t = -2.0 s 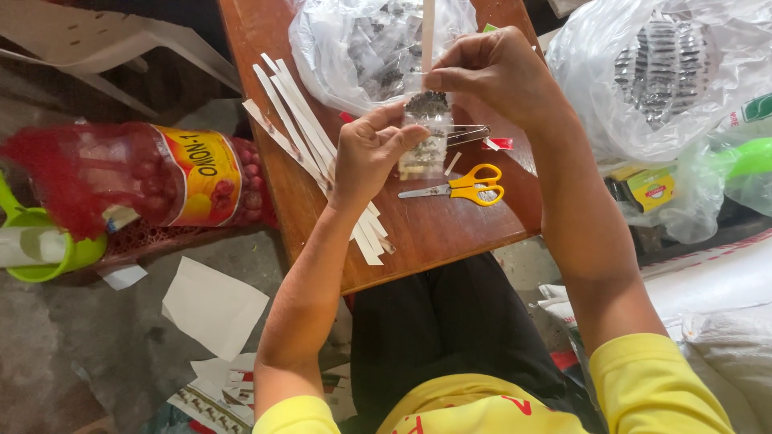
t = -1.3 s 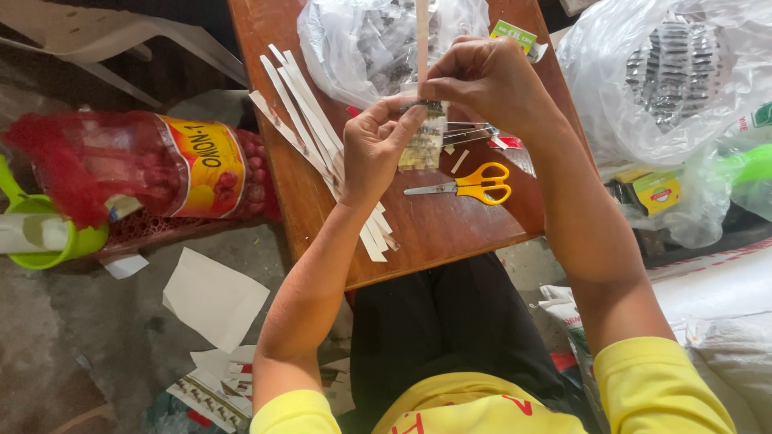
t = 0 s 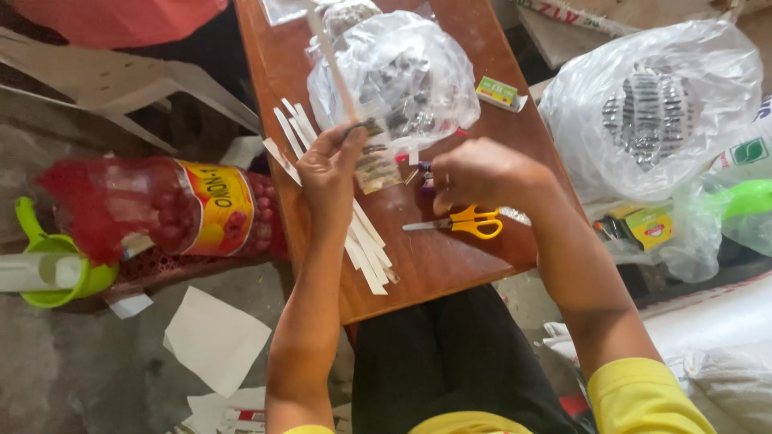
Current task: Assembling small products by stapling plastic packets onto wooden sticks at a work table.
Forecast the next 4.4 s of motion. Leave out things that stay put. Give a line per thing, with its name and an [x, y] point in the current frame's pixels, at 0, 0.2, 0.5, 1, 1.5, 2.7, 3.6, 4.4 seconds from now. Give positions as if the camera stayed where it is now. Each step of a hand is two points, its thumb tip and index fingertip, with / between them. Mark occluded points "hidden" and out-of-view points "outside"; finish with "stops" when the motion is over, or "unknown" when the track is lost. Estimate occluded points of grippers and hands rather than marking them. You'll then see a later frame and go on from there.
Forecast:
long flat stick with stapled packets: [362, 128] [345, 123] [347, 125] [360, 128] [382, 137] [414, 149] [409, 147] [344, 128]
purple and metal stapler: [428, 178] [428, 178] [428, 178] [438, 173] [461, 97] [434, 150] [427, 146] [435, 161]
small clear packet of dark spice: [369, 125] [351, 120] [354, 121] [368, 126] [388, 134] hidden hidden [350, 123]
left hand: [361, 131]/[361, 127] [343, 125]/[342, 125] [347, 126]/[346, 127] [361, 129]/[358, 126] [380, 141]/[379, 135] [412, 162]/[410, 145] [405, 160]/[403, 143] [339, 127]/[337, 123]
right hand: [440, 201]/[433, 188] [428, 191]/[428, 179] [455, 118]/[463, 113] [443, 196]/[438, 158] [447, 119]/[445, 79] [414, 174]/[420, 149] [410, 162]/[404, 136] [434, 183]/[438, 161]

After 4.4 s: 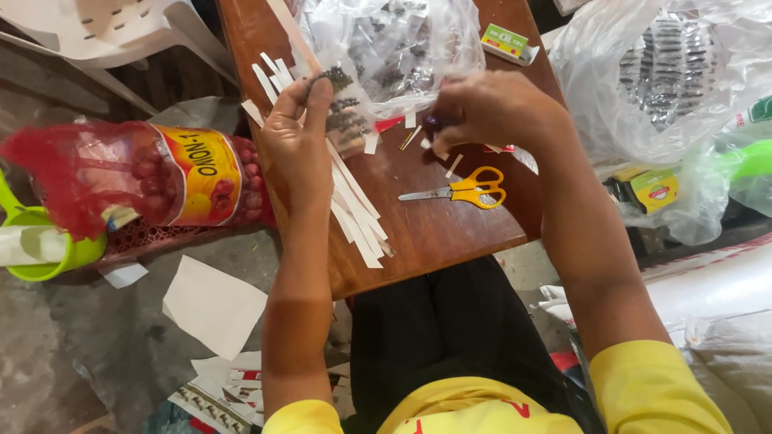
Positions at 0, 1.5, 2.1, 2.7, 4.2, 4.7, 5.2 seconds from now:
long flat stick with stapled packets: [332, 84] [348, 88] [363, 91] [393, 106] [360, 103] [358, 106] [376, 116]
purple and metal stapler: [437, 123] [455, 140] stops
small clear packet of dark spice: [338, 78] [354, 83] hidden hidden hidden hidden hidden
small clear packet of dark spice: hidden [414, 81] [425, 83] [431, 88] [409, 98] [408, 113] [433, 108]
left hand: [325, 83]/[323, 79] [344, 91]/[344, 85] [358, 99]/[358, 98] [387, 112]/[388, 106] [354, 109]/[350, 102] [346, 106]/[348, 102] [359, 116]/[353, 114]
right hand: [435, 148]/[440, 122] [401, 100]/[419, 58] [417, 62]/[439, 52] [420, 73]/[420, 68] [418, 81]/[403, 79] [407, 103]/[401, 85] [430, 80]/[409, 77]

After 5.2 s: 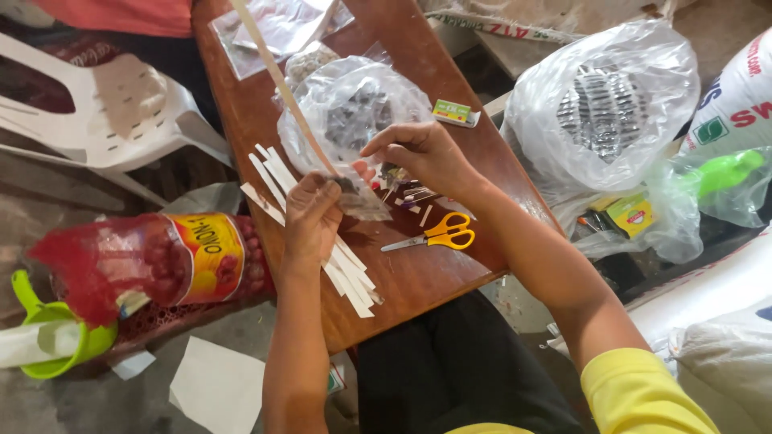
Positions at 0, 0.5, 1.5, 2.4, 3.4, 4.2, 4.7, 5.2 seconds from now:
long flat stick with stapled packets: [345, 183] [348, 184] [368, 198] [359, 173] [312, 170] [379, 177] [383, 182] [377, 187]
small clear packet of dark spice: [386, 172] [377, 165] [375, 182] [369, 170] [368, 161] [385, 164] [383, 170] [382, 179]
left hand: [331, 186]/[326, 184] [337, 187]/[335, 187] [365, 206]/[371, 202] [357, 183]/[358, 176] [310, 177]/[313, 174] [377, 185]/[374, 173] [384, 191]/[379, 172] [373, 185]/[374, 179]
right hand: [380, 152]/[363, 152] [372, 156]/[366, 131] [381, 167]/[383, 179] [369, 156]/[358, 139] [367, 158]/[366, 151] [379, 154]/[381, 146] [370, 162]/[382, 139] [366, 172]/[370, 141]

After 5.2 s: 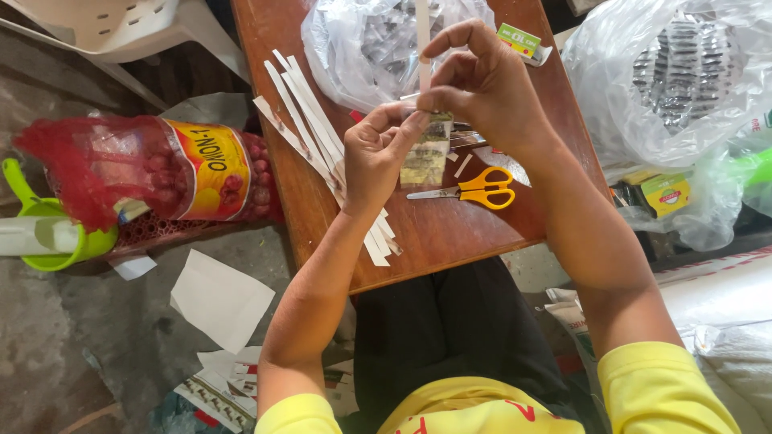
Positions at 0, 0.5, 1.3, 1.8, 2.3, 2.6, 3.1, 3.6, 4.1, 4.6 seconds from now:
long flat stick with stapled packets: [427, 123] [425, 120] [430, 117] [423, 117] [424, 117] [425, 117] [386, 104] [380, 97] stops
small clear packet of dark spice: [434, 113] [433, 109] [432, 108] [430, 115] [429, 114] [434, 114] [393, 92] [388, 89] [389, 89] [395, 89]
left hand: [422, 119]/[423, 113] [421, 118]/[422, 111] [386, 101]/[417, 106] [413, 113]/[412, 107] [406, 110]/[416, 108] [423, 121]/[425, 112] [379, 100]/[381, 99] [377, 99]/[374, 89] [373, 98]/[373, 89] [381, 100]/[377, 87]
right hand: [417, 101]/[430, 61] [423, 92]/[435, 46] [425, 86]/[443, 46] [415, 101]/[432, 65] [422, 98]/[445, 68] [420, 96]/[445, 67] [417, 134]/[406, 88] [410, 120]/[432, 86] [406, 114]/[412, 112] [395, 115]/[403, 117]

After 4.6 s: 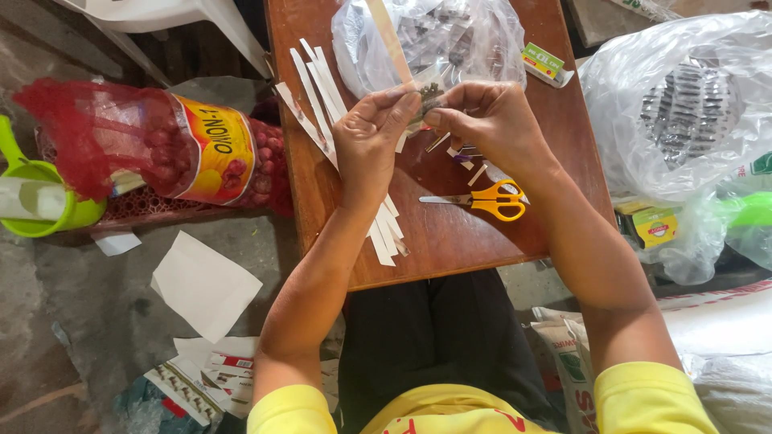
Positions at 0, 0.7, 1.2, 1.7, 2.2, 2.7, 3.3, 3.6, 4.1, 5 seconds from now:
long flat stick with stapled packets: [415, 92] [414, 92] [417, 91] [428, 103] [450, 121] [451, 120] [448, 117] [439, 114] [418, 105] [453, 120]
purple and metal stapler: [473, 153] [473, 153] [473, 153] [473, 153] [473, 153] [473, 153] [473, 153] [473, 153] [472, 142] [492, 119]
small clear packet of dark spice: [429, 90] [430, 92] [431, 91] [439, 98] [462, 122] [454, 117] [459, 117] [449, 109] [427, 94] hidden
left hand: [415, 100]/[412, 87] [413, 101]/[410, 91] [413, 100]/[411, 91] [424, 108]/[422, 100] [451, 122]/[452, 115] [427, 104]/[444, 118] [446, 119]/[449, 108] [435, 115]/[435, 114] [413, 103]/[412, 99] [453, 131]/[454, 116]
right hand: [426, 116]/[433, 120] [420, 117]/[428, 117] [420, 111]/[427, 115] [478, 73]/[473, 83] [451, 99]/[459, 101] [449, 94]/[458, 99] [449, 93]/[456, 97] [471, 75]/[466, 73] [471, 163]/[471, 123] [462, 151]/[462, 115]

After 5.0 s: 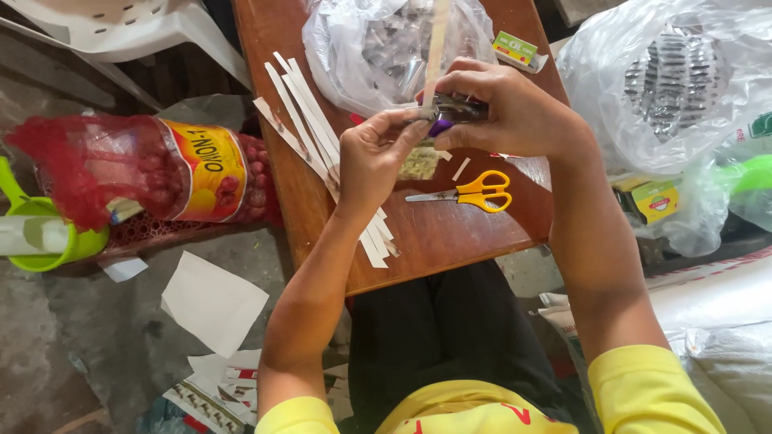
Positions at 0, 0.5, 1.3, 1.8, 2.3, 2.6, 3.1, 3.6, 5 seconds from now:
long flat stick with stapled packets: [425, 117] [423, 116] [394, 105] [315, 82] [331, 85] [356, 90] [403, 105] [416, 113] [420, 116]
purple and metal stapler: [456, 113] [447, 112] [455, 119] [469, 138] stops
small clear packet of dark spice: hidden hidden hidden hidden [431, 77] [447, 72] [431, 89] [439, 102] [465, 74]
left hand: [425, 128]/[425, 114] [421, 126]/[423, 113] [392, 107]/[392, 105] [304, 84]/[303, 79] [324, 86]/[323, 80] [351, 92]/[350, 92] [403, 108]/[402, 100] [418, 122]/[418, 109] [419, 120]/[418, 112]
right hand: [434, 147]/[432, 111] [422, 140]/[419, 106] [451, 149]/[456, 111] [442, 60]/[439, 52] [427, 84]/[422, 48] [438, 63]/[435, 54] [435, 99]/[424, 62] [431, 93]/[422, 72] [467, 62]/[461, 48]

